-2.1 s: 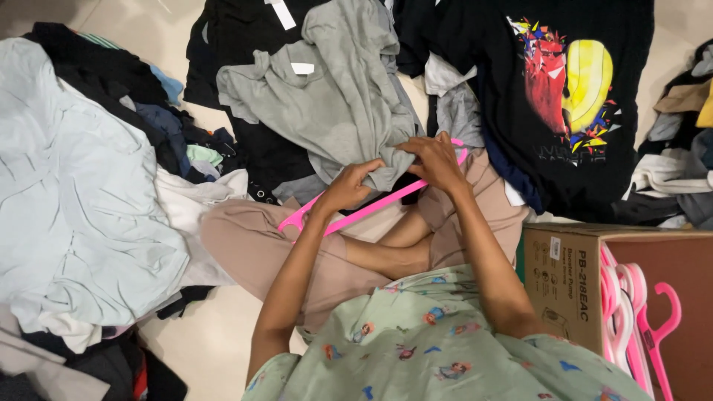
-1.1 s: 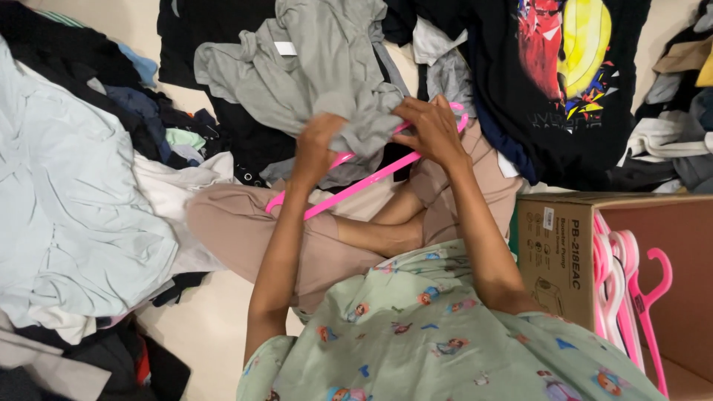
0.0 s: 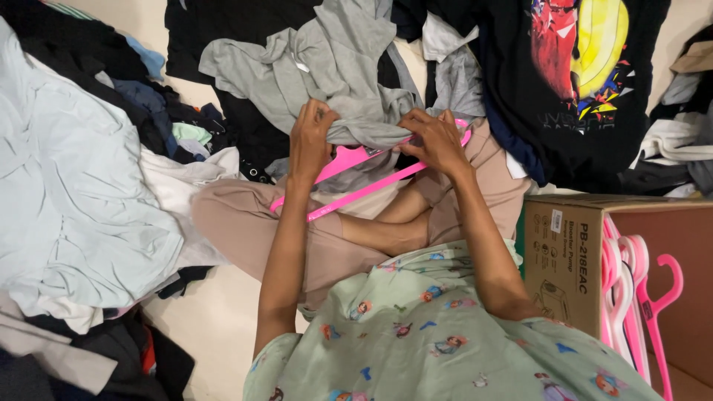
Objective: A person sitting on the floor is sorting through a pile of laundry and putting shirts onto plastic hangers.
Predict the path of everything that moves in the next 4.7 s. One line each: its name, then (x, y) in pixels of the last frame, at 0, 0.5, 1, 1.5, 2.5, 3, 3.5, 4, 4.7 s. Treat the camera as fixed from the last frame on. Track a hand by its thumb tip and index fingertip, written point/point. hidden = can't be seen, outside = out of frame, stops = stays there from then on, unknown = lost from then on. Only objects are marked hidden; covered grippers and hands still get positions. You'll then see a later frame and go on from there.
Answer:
gray t-shirt: (329, 80) (334, 89) (331, 88) (338, 95) (354, 117) (362, 111) (381, 96) (387, 119) (386, 116)
pink plastic hanger: (365, 182) (365, 182) (365, 182) (370, 185) (368, 181) (358, 173) (342, 148) (336, 169) (330, 164)
left hand: (326, 137)/(340, 120) (335, 153)/(346, 119) (349, 145)/(357, 114) (376, 155)/(383, 152) (319, 100)/(320, 85) (325, 98)/(331, 106) (278, 90)/(288, 95) (319, 96)/(329, 99) (310, 98)/(320, 101)
right hand: (400, 151)/(398, 131) (402, 148)/(393, 129) (404, 147)/(390, 124) (406, 151)/(384, 121) (403, 137)/(400, 122) (433, 101)/(423, 92) (486, 96)/(485, 92) (460, 99)/(457, 94) (477, 83)/(471, 86)

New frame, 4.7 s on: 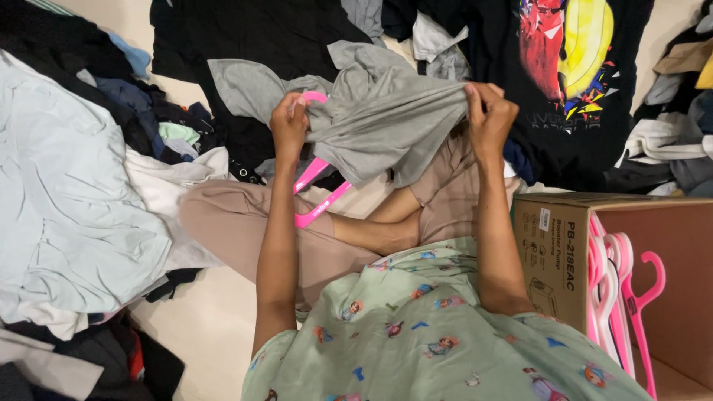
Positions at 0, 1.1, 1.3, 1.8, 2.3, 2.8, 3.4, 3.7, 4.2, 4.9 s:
gray t-shirt: (377, 117) (376, 137) (374, 141) (375, 146) (354, 130) (341, 101) (342, 112) (340, 110) (353, 94) (350, 113)
pink plastic hanger: (321, 165) (343, 136) (332, 149) (333, 155) (397, 84) (425, 44) (401, 76) (404, 74) (466, 48) (385, 80)
left hand: (301, 98)/(310, 102) (347, 97)/(356, 100) (330, 101)/(336, 108) (340, 143)/(345, 122) (226, 93)/(228, 89) (216, 106)/(230, 100) (260, 89)/(262, 100) (250, 87)/(256, 103) (239, 107)/(246, 119) (340, 110)/(335, 118)
right hand: (467, 85)/(461, 87) (396, 134)/(395, 123) (397, 138)/(389, 130) (400, 142)/(393, 135) (416, 117)/(420, 118) (430, 91)/(434, 87) (409, 116)/(415, 112) (413, 111)/(418, 108) (446, 91)/(449, 90) (399, 112)/(402, 105)

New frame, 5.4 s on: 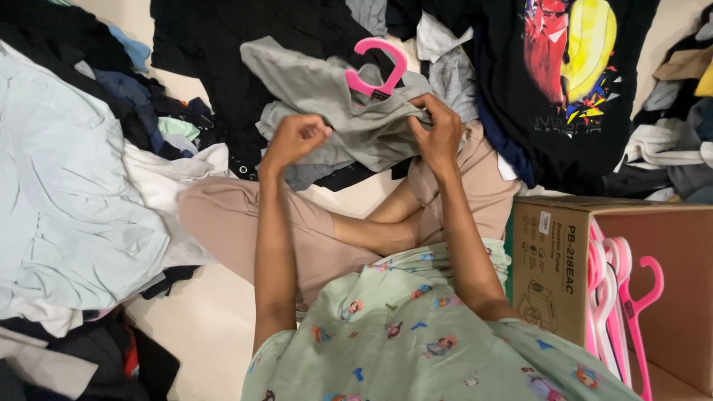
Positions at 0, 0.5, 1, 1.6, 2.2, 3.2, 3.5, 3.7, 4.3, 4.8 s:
gray t-shirt: (351, 120) (337, 129) (343, 145) (354, 119) (363, 120) (346, 129) (346, 129) (351, 128) (355, 121) (367, 129)
pink plastic hanger: (379, 89) (363, 111) (352, 133) (317, 73) (326, 84) (384, 93) (401, 89) (403, 87) (333, 73) (324, 83)
left hand: (328, 137)/(327, 135) (307, 103)/(290, 118) (308, 121)/(284, 123) (256, 92)/(242, 107) (265, 95)/(249, 107) (270, 94)/(257, 108) (256, 106)/(240, 114) (287, 111)/(279, 96) (245, 109)/(239, 111) (237, 100)/(231, 108)
right hand: (410, 117)/(412, 106) (399, 126)/(399, 111) (397, 142)/(383, 119) (465, 71)/(458, 75) (488, 72)/(479, 85) (397, 86)/(401, 92) (422, 79)/(422, 86) (418, 79)/(420, 86) (462, 68)/(457, 67) (493, 68)/(507, 78)

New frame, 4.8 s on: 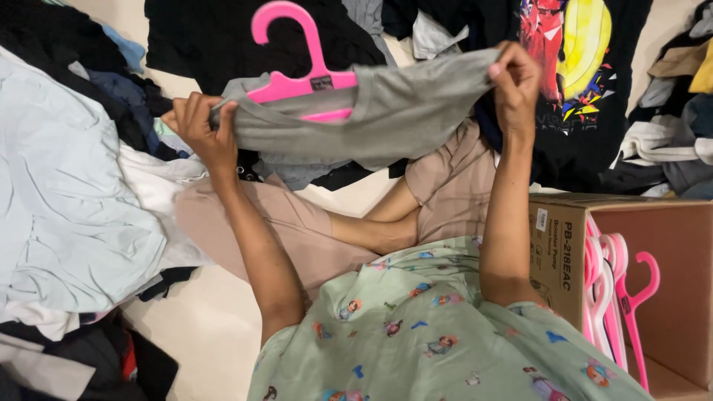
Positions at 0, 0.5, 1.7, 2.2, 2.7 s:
gray t-shirt: (362, 128) (353, 125) (342, 83) (344, 90) (346, 100)
pink plastic hanger: (319, 82) (334, 78) hidden hidden (325, 6)
left hand: (231, 100)/(225, 109) (252, 100)/(243, 109) (344, 167)/(336, 145) (259, 80)/(239, 65) (286, 40)/(277, 44)
right hand: (487, 67)/(501, 76) (421, 77)/(444, 42) unknown

